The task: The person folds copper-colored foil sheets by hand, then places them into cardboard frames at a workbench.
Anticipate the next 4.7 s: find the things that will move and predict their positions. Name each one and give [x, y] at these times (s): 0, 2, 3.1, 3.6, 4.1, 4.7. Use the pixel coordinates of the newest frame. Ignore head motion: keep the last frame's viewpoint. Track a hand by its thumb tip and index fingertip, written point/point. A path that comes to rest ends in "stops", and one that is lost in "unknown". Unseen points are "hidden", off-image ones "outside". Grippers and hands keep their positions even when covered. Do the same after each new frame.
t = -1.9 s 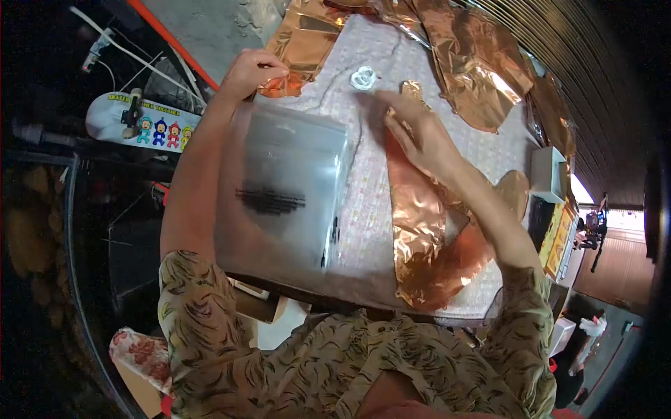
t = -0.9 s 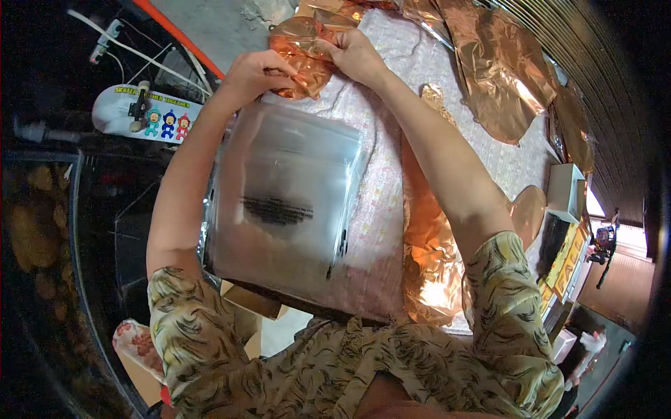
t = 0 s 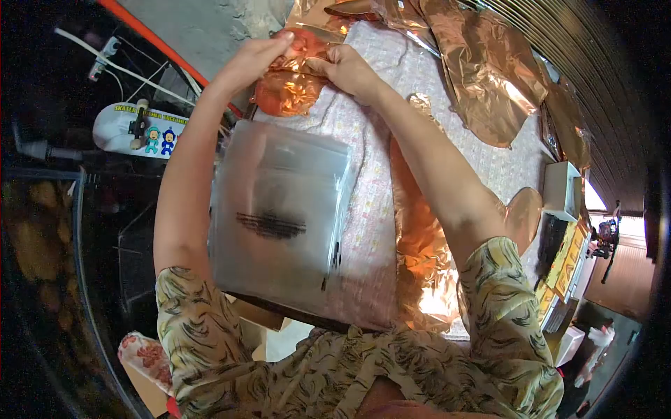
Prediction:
copper foil letter balloon with red tab: [296, 65] [481, 147] [485, 197] [469, 205] [474, 228] [468, 241]
left hand: [288, 49]/[287, 55] [445, 62]/[423, 64] [473, 140]/[461, 129] [473, 128]/[465, 120] [445, 178]/[444, 159] [434, 179]/[431, 149]
right hand: [304, 63]/[303, 63] [550, 278]/[547, 256] [518, 279]/[509, 263] [455, 303]/[452, 294] [458, 303]/[455, 294] [459, 314]/[470, 273]

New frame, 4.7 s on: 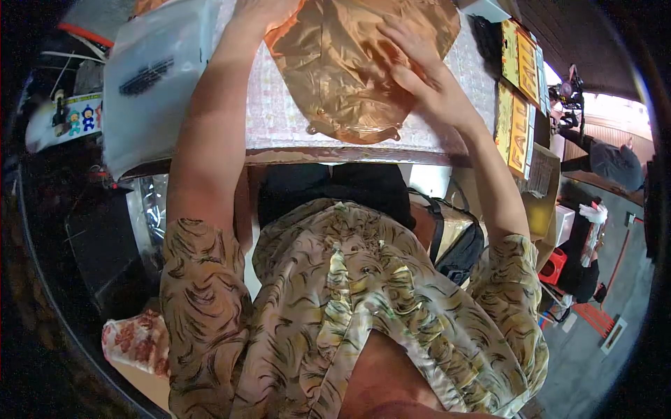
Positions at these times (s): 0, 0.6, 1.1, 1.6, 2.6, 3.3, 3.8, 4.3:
left hand: outside outside outside [347, 31]/[351, 5] [347, 28]/[350, 2] unknown

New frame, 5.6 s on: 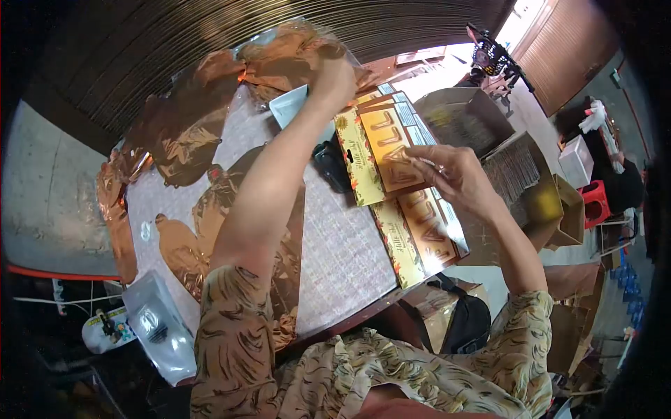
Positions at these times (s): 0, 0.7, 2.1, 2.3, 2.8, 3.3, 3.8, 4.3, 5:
copper foil letter balloon with long valve: [341, 65] [337, 60] [76, 113] [96, 188] [147, 283] [292, 316] [316, 281] [312, 290] [251, 260]
left hand: [352, 84]/[350, 82] [325, 63]/[318, 53] [50, 75]/[52, 76] [78, 129]/[80, 126] [122, 273]/[159, 260] [194, 209]/[208, 205] [247, 313]/[295, 341] [224, 246]/[229, 222] [204, 188]/[196, 164]
right hand: [419, 165]/[411, 154] [367, 53]/[366, 50] [258, 50]/[262, 29] [106, 122]/[97, 48] [111, 220]/[103, 210] [315, 330]/[257, 309] [625, 127]/[614, 151] [607, 360]/[589, 369] [284, 337]/[262, 329]

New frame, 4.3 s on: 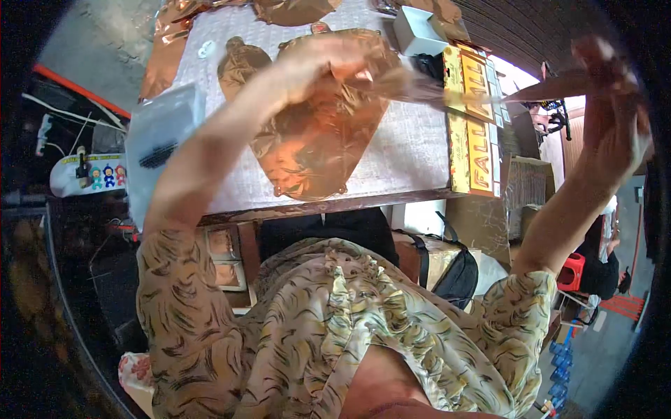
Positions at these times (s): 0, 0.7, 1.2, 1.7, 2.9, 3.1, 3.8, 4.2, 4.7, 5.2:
copper foil letter balloon with long valve: [461, 100] [333, 109] stops
left hand: [356, 54]/[361, 46] [313, 29]/[314, 10] [257, 95]/[259, 86] [272, 105]/[275, 94] [281, 114]/[277, 94] [283, 112]/[279, 94] [282, 113]/[278, 94] [282, 113]/[278, 94] [280, 110]/[277, 91] [279, 110]/[273, 92]

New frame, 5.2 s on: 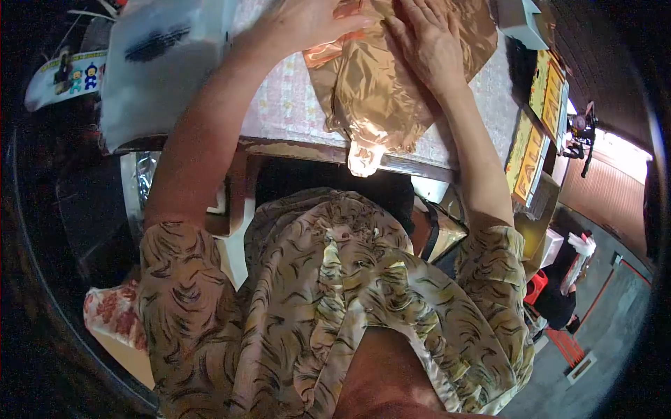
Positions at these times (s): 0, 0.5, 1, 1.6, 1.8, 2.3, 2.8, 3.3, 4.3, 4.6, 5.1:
copper foil letter A balloon: [323, 68] [323, 68] [323, 68] outside outside outside outside [392, 3] [403, 12] stops
left hand: [364, 20]/outside [370, 22]/outside [283, 2]/outside outside outside outside outside outside [380, 30]/outside stops
right hand: [391, 19]/outside [391, 20]/outside [388, 22]/outside [388, 24]/outside [388, 25]/[403, 1] [388, 24]/[405, 4] [389, 24]/[406, 7] [390, 38]/[392, 15] [378, 109]/[362, 84] [378, 106]/[369, 77] [375, 108]/[360, 76]

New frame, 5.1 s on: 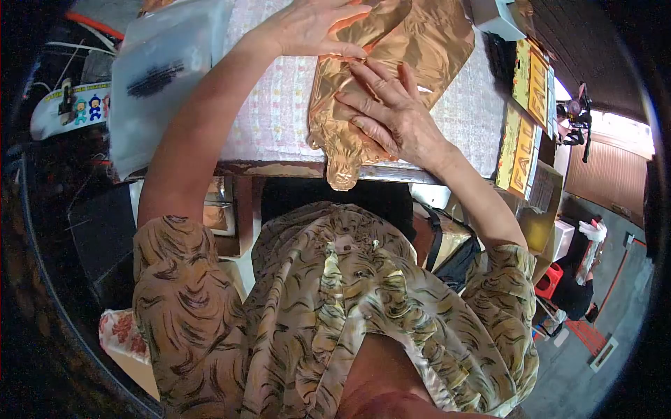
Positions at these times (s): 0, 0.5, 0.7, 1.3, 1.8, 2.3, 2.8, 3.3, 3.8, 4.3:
copper foil letter balloon with long valve: [388, 65] [388, 65] [388, 65] [388, 65] [388, 65] [388, 65] [388, 65] [388, 65] [392, 78] [392, 77]
right hand: [358, 123]/[341, 94] [331, 150]/[305, 109] [340, 173]/[314, 131] [348, 130]/[326, 87] [339, 139]/[307, 95] [339, 149]/[315, 105] [339, 150]/[317, 104] [345, 171]/[320, 135] [445, 10]/[461, 23] outside

